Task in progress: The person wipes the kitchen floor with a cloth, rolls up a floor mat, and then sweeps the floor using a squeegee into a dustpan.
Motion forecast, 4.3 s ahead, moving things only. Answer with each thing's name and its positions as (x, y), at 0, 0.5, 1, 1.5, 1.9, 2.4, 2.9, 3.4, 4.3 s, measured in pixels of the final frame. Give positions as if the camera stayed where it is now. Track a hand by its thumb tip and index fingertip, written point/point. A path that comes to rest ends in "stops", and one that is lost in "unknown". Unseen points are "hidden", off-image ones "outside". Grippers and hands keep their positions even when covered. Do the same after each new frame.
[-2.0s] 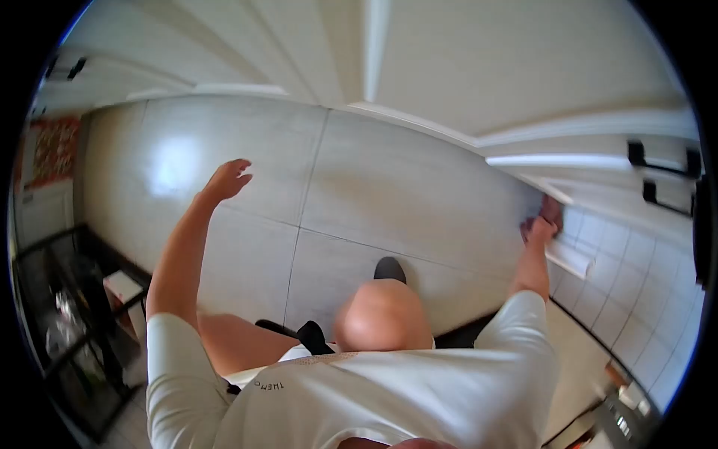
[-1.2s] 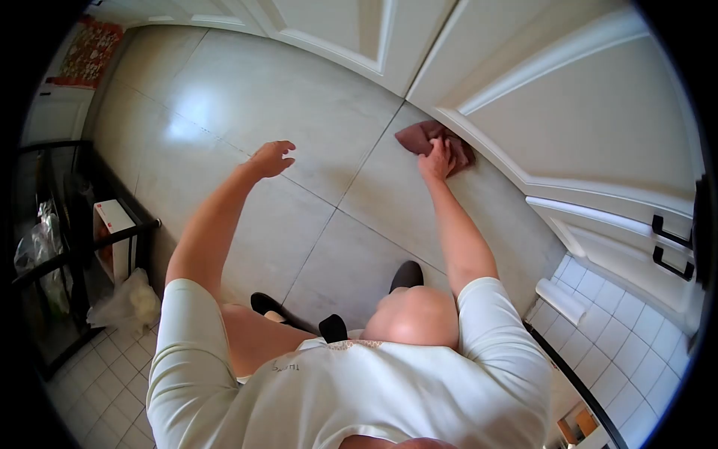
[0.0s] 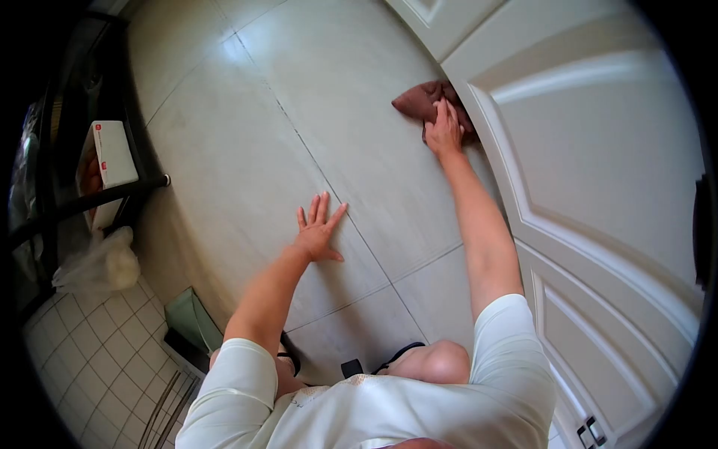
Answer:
brown cleaning cloth: (435, 109) (385, 36) (419, 111) (324, 92) (442, 205) (495, 314) (504, 358) (499, 316) (441, 264)
right hand: (428, 121)/(435, 104) (378, 44)/(385, 31) (412, 135)/(422, 104) (309, 121)/(300, 93) (425, 235)/(423, 206) (474, 317)/(493, 307) (499, 351)/(507, 353) (480, 316)/(497, 309) (429, 285)/(425, 269)

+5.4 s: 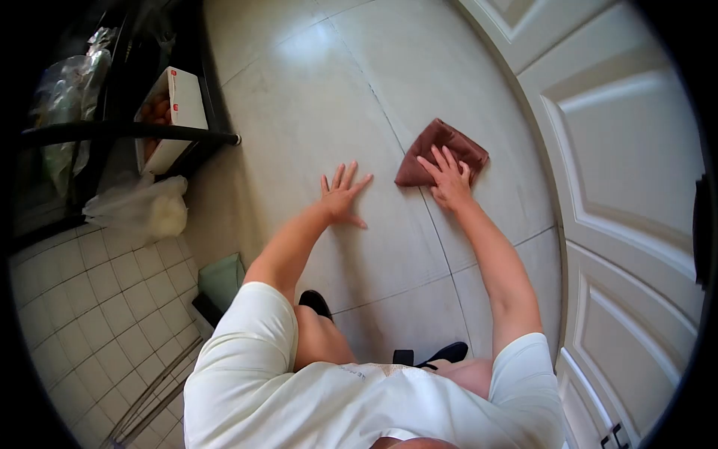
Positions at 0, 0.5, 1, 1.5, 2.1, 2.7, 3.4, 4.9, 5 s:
brown cleaning cloth: (443, 155) (387, 64) (389, 119) (518, 247) (514, 143) (547, 215) (551, 248) (418, 199) (392, 184)
left hand: (359, 227)/(370, 176) (352, 225)/(368, 176) (353, 226)/(368, 177) (359, 226)/(346, 176) (363, 229)/(349, 176) (362, 228)/(348, 175) (361, 226)/(348, 176) (354, 257)/(357, 221) (364, 256)/(365, 219)
right hand: (435, 188)/(422, 159) (378, 85)/(369, 62) (383, 151)/(369, 125) (499, 259)/(514, 238) (499, 161)/(503, 137) (537, 217)/(550, 207) (543, 263)/(552, 244) (419, 231)/(400, 209) (392, 219)/(375, 195)

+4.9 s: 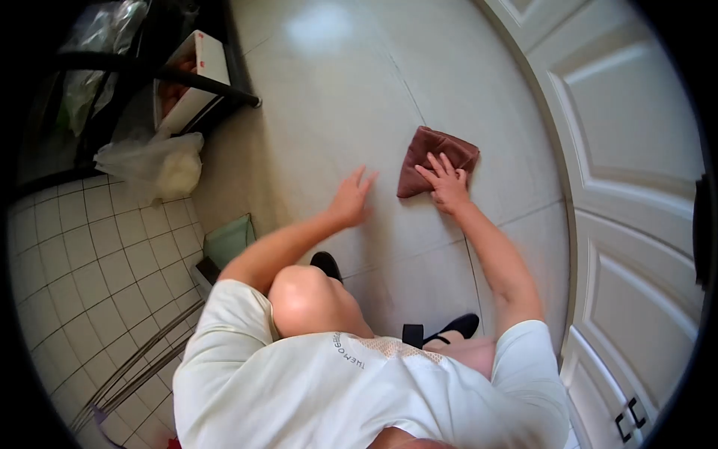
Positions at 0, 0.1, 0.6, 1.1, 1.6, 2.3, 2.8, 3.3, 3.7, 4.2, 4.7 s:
brown cleaning cloth: (435, 161) (412, 143) (368, 88) (320, 23) (369, 79) (284, 146) (212, 197) (270, 148) (230, 174) (403, 192) (410, 199)
left hand: (371, 213)/(377, 176) (383, 210)/(386, 170) (382, 118)/(389, 95) (344, 33)/(337, 17) (377, 109)/(388, 91) (300, 175)/(300, 150) (228, 184)/(212, 183) (295, 167)/(287, 144) (257, 178)/(244, 165) (405, 225)/(421, 211) (356, 225)/(366, 205)
right hand: (436, 192)/(419, 169) (410, 177)/(395, 153) (445, 151)/(464, 137) unknown

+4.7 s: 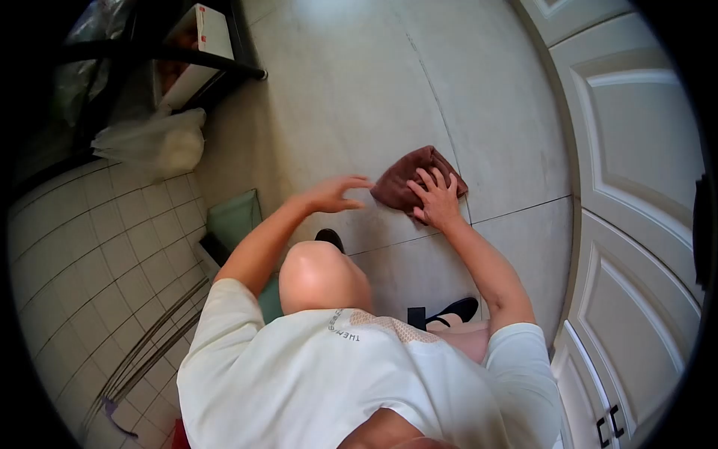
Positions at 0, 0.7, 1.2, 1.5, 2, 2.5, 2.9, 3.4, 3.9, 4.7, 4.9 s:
brown cleaning cloth: (417, 182) (495, 216) (517, 220) (515, 217) (514, 218) (494, 327) (467, 382) (492, 298) (511, 357) (447, 317) (445, 285)
left hand: (361, 206)/(372, 186) (459, 129)/(462, 101) (444, 121)/(479, 105) (442, 115)/(482, 108) (454, 172)/(485, 162) (460, 238)/(496, 221) (456, 234)/(495, 218) (464, 233)/(503, 222) unknown
right hand: (417, 211)/(412, 183) (500, 233)/(496, 225) (497, 234)/(518, 204) (493, 218)/(520, 201) (505, 227)/(524, 215) (488, 331)/(500, 330) (466, 386)/(469, 388) (490, 315)/(498, 320) (513, 355)/(515, 357) (445, 322)/(453, 328) (436, 304)/(450, 308)

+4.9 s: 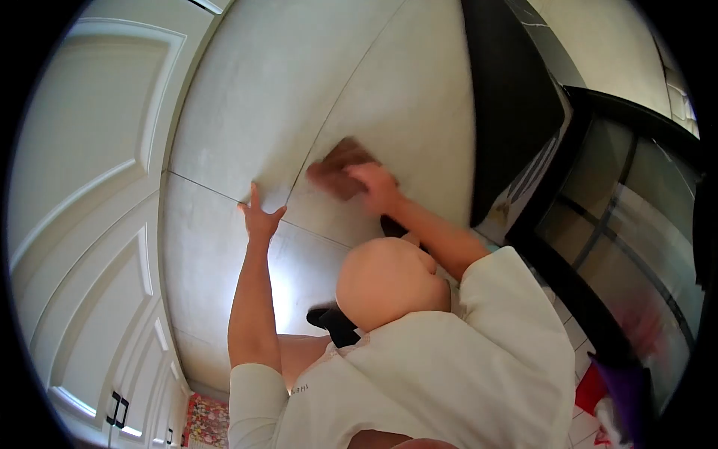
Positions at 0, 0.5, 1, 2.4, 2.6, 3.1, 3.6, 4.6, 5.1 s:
brown cleaning cloth: (347, 168) (388, 156) (363, 174) (270, 202) (282, 230) stops
fish-pattern floor mat with black backing: (513, 114) (513, 114) (513, 114) (513, 114) (513, 114) (513, 114) (517, 110) (441, 104) (448, 101)
left hand: (285, 211)/(250, 183) (272, 244)/(251, 209) (271, 246)/(253, 211) (280, 271)/(258, 241) (280, 271)/(261, 247) stops
right hand: (363, 187)/(352, 174) (386, 185)/(379, 167) (369, 202)/(358, 185) (280, 216)/(271, 214) (323, 206)/(320, 178) (527, 162)/(521, 166) (521, 163)/(516, 167) (409, 194)/(404, 176) (368, 152)/(357, 133)

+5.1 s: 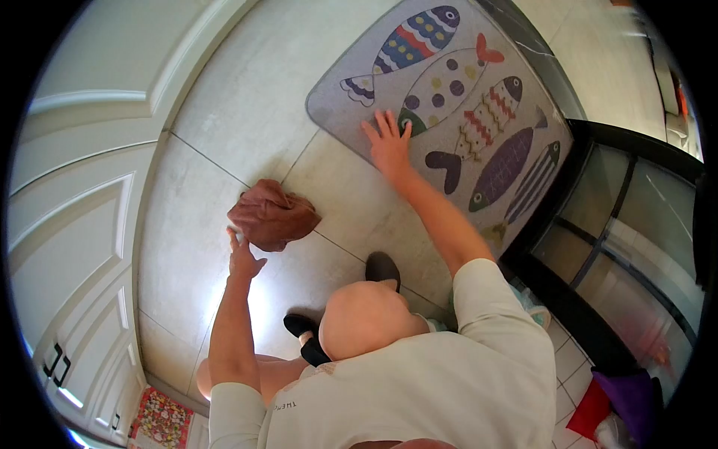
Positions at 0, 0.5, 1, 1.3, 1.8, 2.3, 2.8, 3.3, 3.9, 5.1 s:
brown cleaning cloth: (273, 214) (273, 214) (273, 214) (313, 176) (306, 190) (270, 177) (220, 100) (262, 148) (263, 182) (218, 234)
fish-pattern floor mat with black backing: (458, 110) (457, 130) (444, 138) (444, 144) (441, 110) stops
left hand: (263, 260)/(245, 230) (264, 257)/(248, 229) (285, 213)/(264, 194) (314, 190)/(315, 157) (307, 206)/(312, 178) (269, 246)/(234, 222) (269, 245)/(235, 223) (271, 247)/(235, 223) (240, 224)/(244, 217) (202, 244)/(189, 235)
right hand: (375, 145)/(368, 123) (469, 202)/(484, 195) (481, 251)/(479, 253) (481, 251)/(481, 253) (342, 208)/(338, 170) (279, 172)/(265, 164) (225, 93)/(216, 87) (265, 146)/(256, 130) (239, 210)/(242, 194) (201, 244)/(197, 234)

